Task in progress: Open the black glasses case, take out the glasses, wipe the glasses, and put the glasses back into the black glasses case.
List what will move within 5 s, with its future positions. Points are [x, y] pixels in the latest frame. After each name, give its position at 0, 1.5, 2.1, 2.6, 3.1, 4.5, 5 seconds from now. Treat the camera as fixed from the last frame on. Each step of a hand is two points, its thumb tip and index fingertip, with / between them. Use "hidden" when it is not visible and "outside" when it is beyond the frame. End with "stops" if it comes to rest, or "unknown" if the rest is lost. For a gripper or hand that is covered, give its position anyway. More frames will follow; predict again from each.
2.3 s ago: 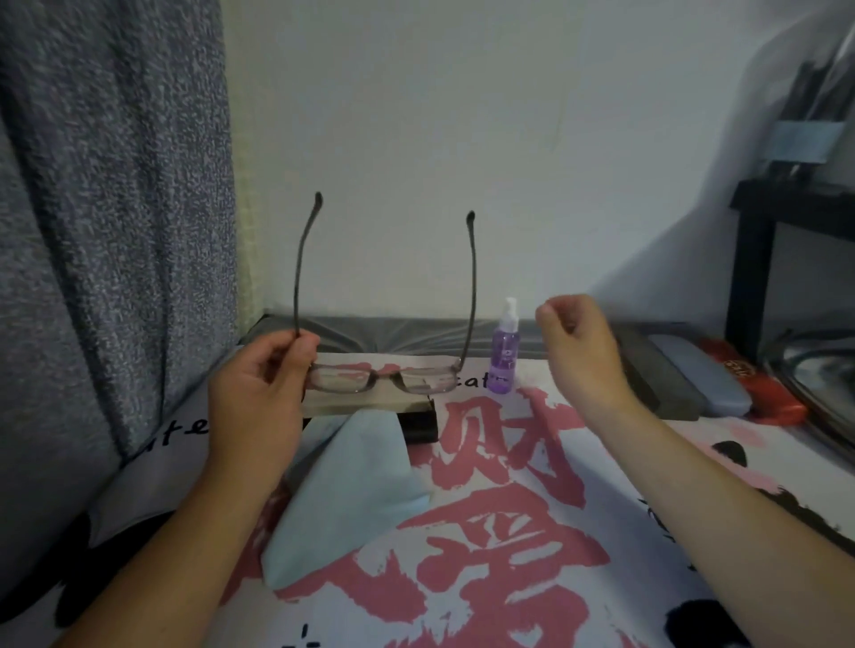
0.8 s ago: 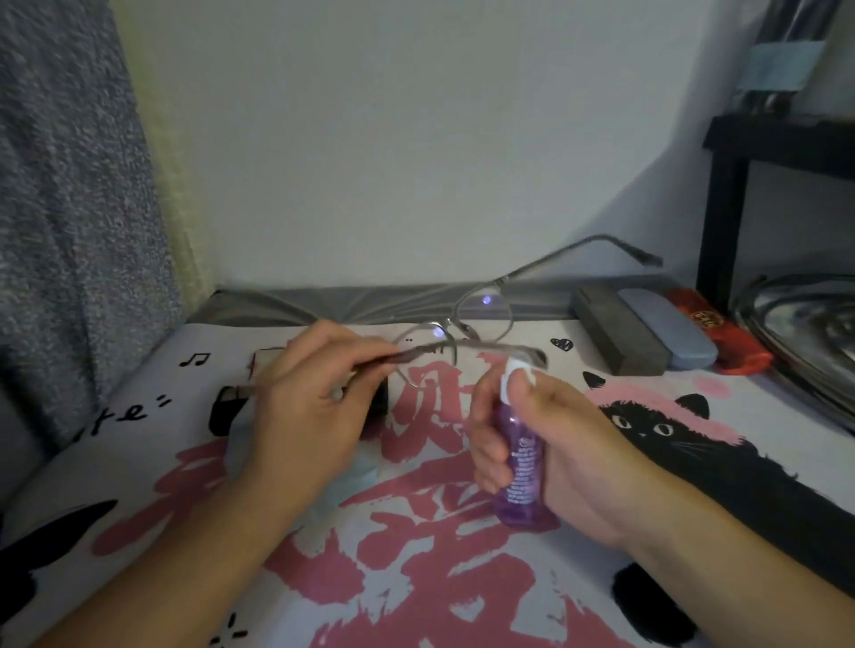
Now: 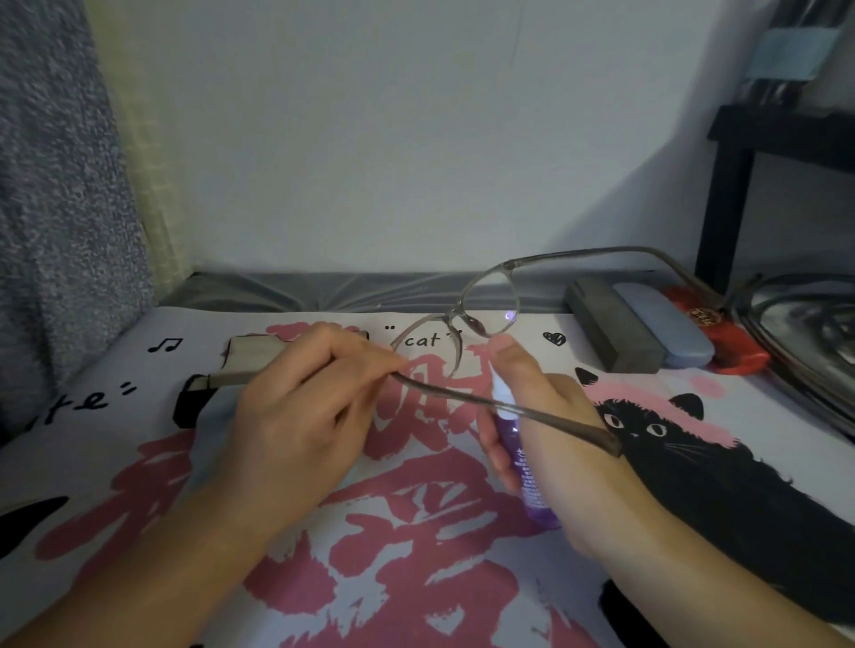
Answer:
gray-framed eyeglasses: [454, 314] [470, 377] [391, 352] [394, 448] [388, 471] [366, 546] [244, 602]
purple spray bottle: [524, 454] [610, 415] [494, 521] outside outside [576, 298] [567, 352]
left hand: [375, 363]/[390, 351] [394, 374]/[405, 361] [302, 413]/[312, 401] [299, 543]/[285, 525] [279, 567]/[269, 539] [247, 561]/[246, 540] [87, 608]/[75, 599]
right hand: [472, 337]/[466, 407] [576, 300]/[573, 402] [476, 398]/[480, 501] [415, 561]/[443, 635] [610, 424]/[546, 570] [556, 296]/[580, 293] [384, 511]/[364, 524]

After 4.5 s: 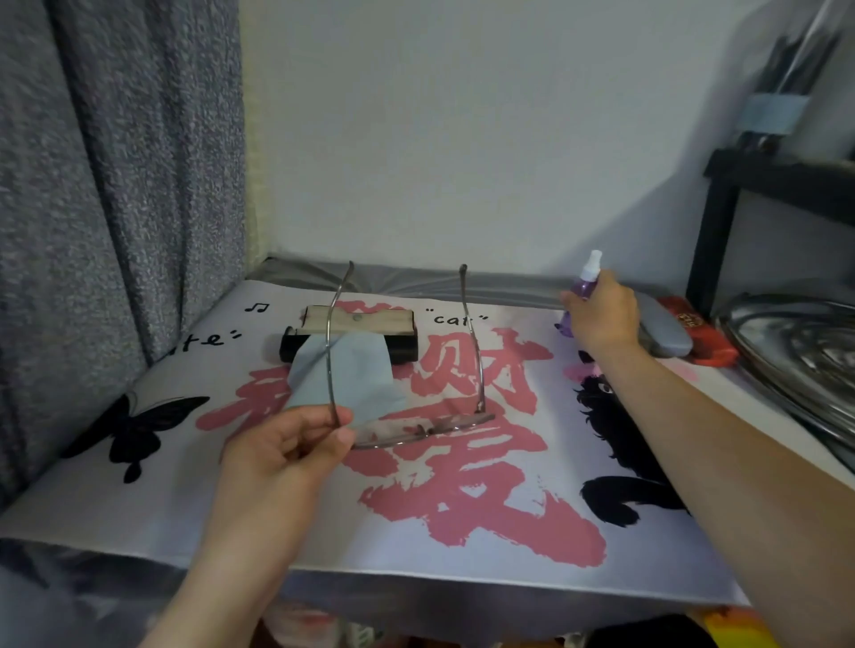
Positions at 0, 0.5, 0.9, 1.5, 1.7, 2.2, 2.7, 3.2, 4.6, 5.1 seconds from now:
gray-framed eyeglasses: [425, 429] [360, 435] [259, 483] [282, 537] [334, 585] outside outside outside outside outside
light blue cleaning cloth: [345, 377] [345, 377] [345, 377] [332, 387] [405, 406] [473, 528] [508, 450] [484, 454] outside outside
left hand: [348, 430]/[351, 414] [268, 431]/[272, 416] [154, 442]/[166, 424] [205, 456]/[206, 448] [247, 480]/[268, 466] [330, 605]/[348, 593] [293, 528]/[301, 508] [291, 531]/[295, 508] [282, 582]/[288, 613] [272, 592]/[297, 586]
right hand: [565, 292]/[586, 292] [444, 396]/[433, 399] [391, 465]/[363, 447] [396, 360]/[393, 380] [423, 290]/[431, 332] [428, 372]/[477, 422] [561, 372]/[569, 390] [503, 481]/[506, 496] outside outside

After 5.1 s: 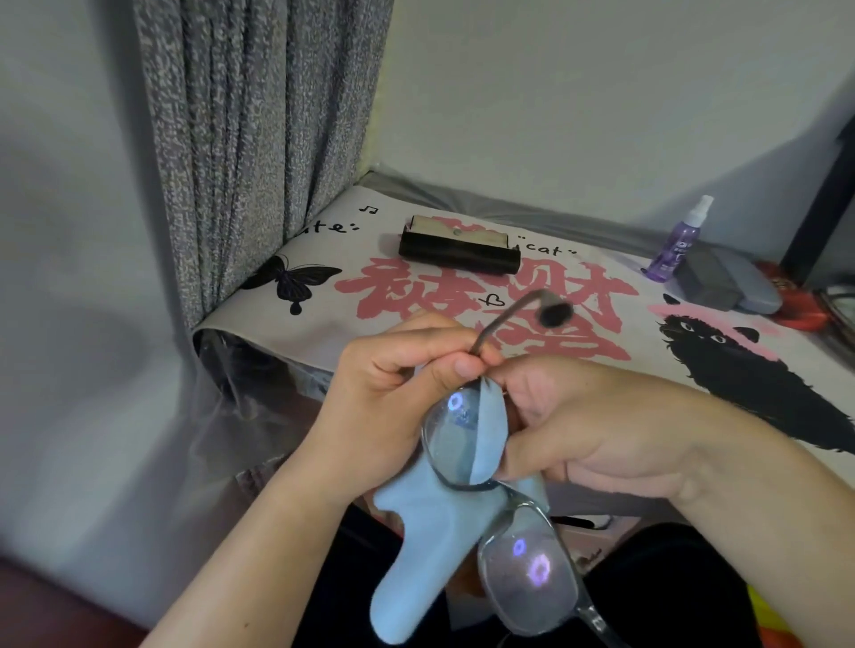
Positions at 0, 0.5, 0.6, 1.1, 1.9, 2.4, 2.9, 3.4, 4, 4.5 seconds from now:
gray-framed eyeglasses: [509, 493] [521, 465] [524, 464] [536, 476] [542, 491] [559, 561] [508, 547] [520, 544] [519, 528] [504, 535]
light blue cleaning cloth: [441, 514] [468, 445] [470, 456] [474, 475] [481, 486] [498, 534] [437, 524] [439, 523] [447, 537] [452, 514]
left hand: [484, 351]/[504, 349] [473, 340]/[497, 332] [473, 339]/[492, 333] [492, 353]/[510, 350] [494, 348]/[511, 344] [498, 431]/[513, 423] [504, 424]/[516, 417] [510, 408]/[526, 415] [491, 382]/[506, 398] [496, 384]/[510, 399]
right hand: [478, 481]/[426, 437] [461, 392]/[436, 386] [467, 387]/[445, 390] [474, 390]/[449, 399] [493, 346]/[464, 383] [465, 450]/[511, 478] [460, 470]/[443, 452] [470, 473]/[444, 448] [473, 494]/[439, 464] [446, 481]/[427, 468]

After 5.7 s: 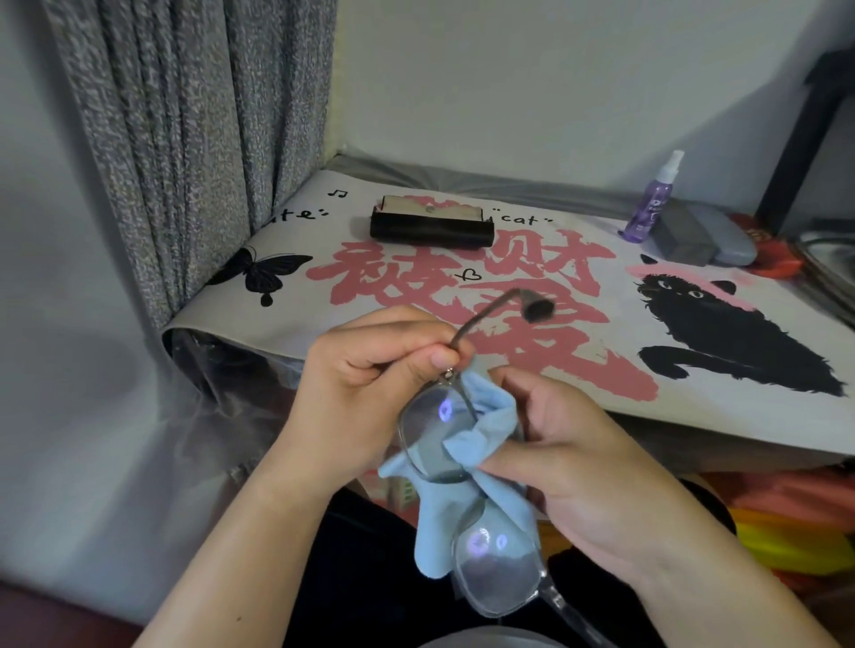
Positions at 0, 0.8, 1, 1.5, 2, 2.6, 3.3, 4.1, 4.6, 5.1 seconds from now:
gray-framed eyeglasses: [484, 488] [498, 481] [508, 486] [490, 501] [489, 486] [499, 469] [494, 512] [502, 438] [477, 412] [492, 389]
light blue cleaning cloth: [461, 474] [466, 473] [469, 478] [450, 503] [440, 503] [486, 489] [469, 515] [520, 450] [584, 338] [588, 342]
left hand: [451, 348]/[471, 345] [464, 354]/[486, 359] [464, 348]/[483, 362] [472, 351]/[486, 362] [456, 346]/[469, 347] [457, 329]/[480, 327] [480, 361]/[497, 367] [439, 317]/[454, 320] [389, 304]/[401, 299] [366, 303]/[381, 296]
right hand: [457, 450]/[440, 410] [441, 388]/[434, 340] [456, 394]/[433, 345] [456, 476]/[410, 406] [445, 465]/[403, 372] [431, 465]/[411, 320] [449, 489]/[424, 425] [507, 393]/[513, 327] [588, 291]/[619, 136] [589, 248]/[612, 273]

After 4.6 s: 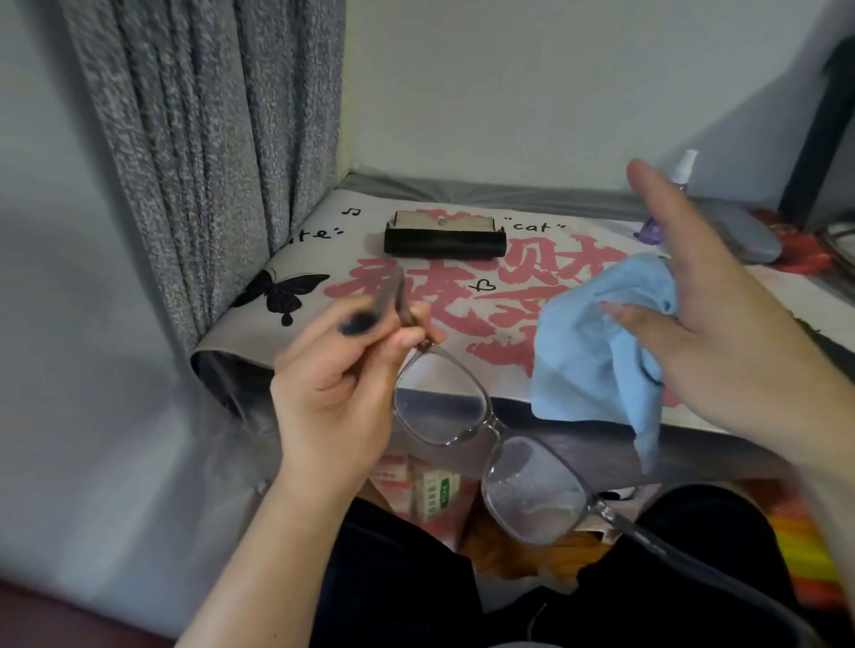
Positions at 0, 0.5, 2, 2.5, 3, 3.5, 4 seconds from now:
gray-framed eyeglasses: [496, 425] [509, 402] [498, 438] [469, 383] [486, 387] [486, 400] [481, 400]
light blue cleaning cloth: [601, 347] [606, 351] [492, 479] [518, 347] [524, 419] [552, 508] [524, 491]
left hand: [405, 320]/[417, 316] [383, 322]/[397, 315] [432, 322]/[441, 323] [368, 309]/[389, 317] [376, 321]/[397, 328] [384, 313]/[402, 316] [384, 306]/[401, 316]
right hand: [603, 299]/[625, 147] [601, 257]/[626, 280] [490, 464]/[464, 466] [530, 290]/[511, 308] [531, 357]/[501, 395] [534, 510]/[504, 481] [520, 454]/[499, 463]

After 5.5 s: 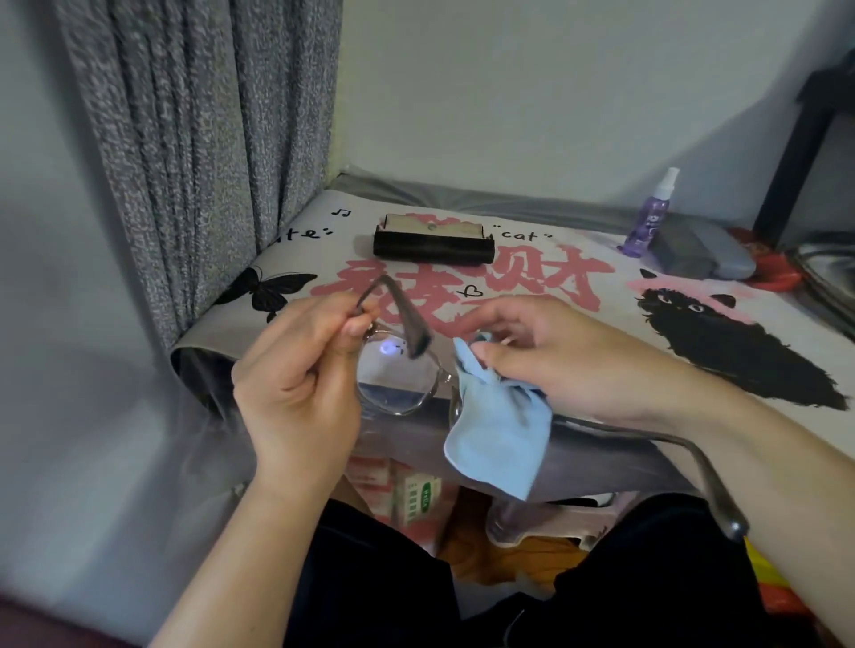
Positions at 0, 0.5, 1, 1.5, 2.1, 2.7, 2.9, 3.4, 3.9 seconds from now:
gray-framed eyeglasses: [448, 377] [444, 372] [435, 378] [442, 388] [439, 392] [444, 392] [441, 390] [450, 398] [462, 413]
light blue cleaning cloth: [497, 425] [495, 437] [488, 483] [467, 478] [471, 488] [420, 471] [421, 474] [431, 485] [434, 502]
left hand: [350, 305]/[366, 306] [344, 300]/[358, 300] [342, 297]/[357, 295] [355, 300]/[379, 312] [350, 298]/[363, 294] [365, 304]/[382, 306] [355, 298]/[371, 291] [367, 296]/[389, 299] [384, 307]/[398, 294]
right hand: [467, 346]/[450, 330] [475, 428]/[454, 405] [459, 437]/[450, 449] [479, 435]/[481, 448] [471, 448]/[456, 483] [443, 466]/[414, 441] [438, 434]/[422, 464] [487, 452]/[461, 485] [466, 484]/[466, 475]

